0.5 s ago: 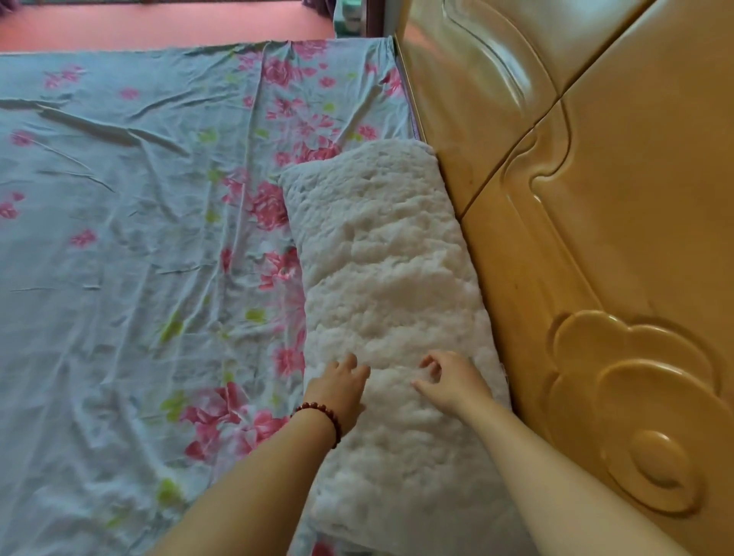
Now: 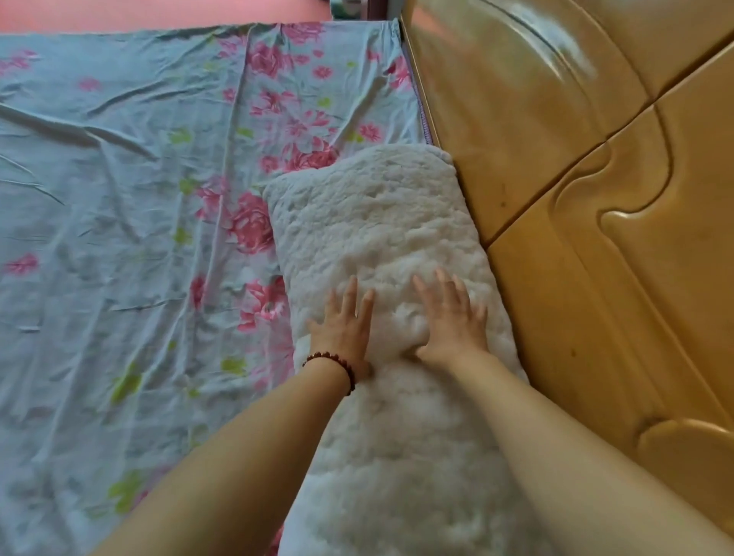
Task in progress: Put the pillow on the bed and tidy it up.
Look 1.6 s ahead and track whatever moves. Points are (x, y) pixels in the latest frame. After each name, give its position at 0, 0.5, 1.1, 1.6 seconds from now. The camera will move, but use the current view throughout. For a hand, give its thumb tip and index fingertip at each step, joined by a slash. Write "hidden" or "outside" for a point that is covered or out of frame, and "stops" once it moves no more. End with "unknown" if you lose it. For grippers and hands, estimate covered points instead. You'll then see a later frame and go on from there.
long fluffy white pillow: (396, 350) (397, 340) (389, 283) (392, 297)
left hand: (364, 364)/(367, 286) (363, 322)/(378, 306) (359, 294)/(375, 237) (369, 390)/(389, 351)
right hand: (410, 348)/(417, 273) (417, 309)/(413, 298) (406, 260)/(424, 205) (388, 384)/(390, 346)

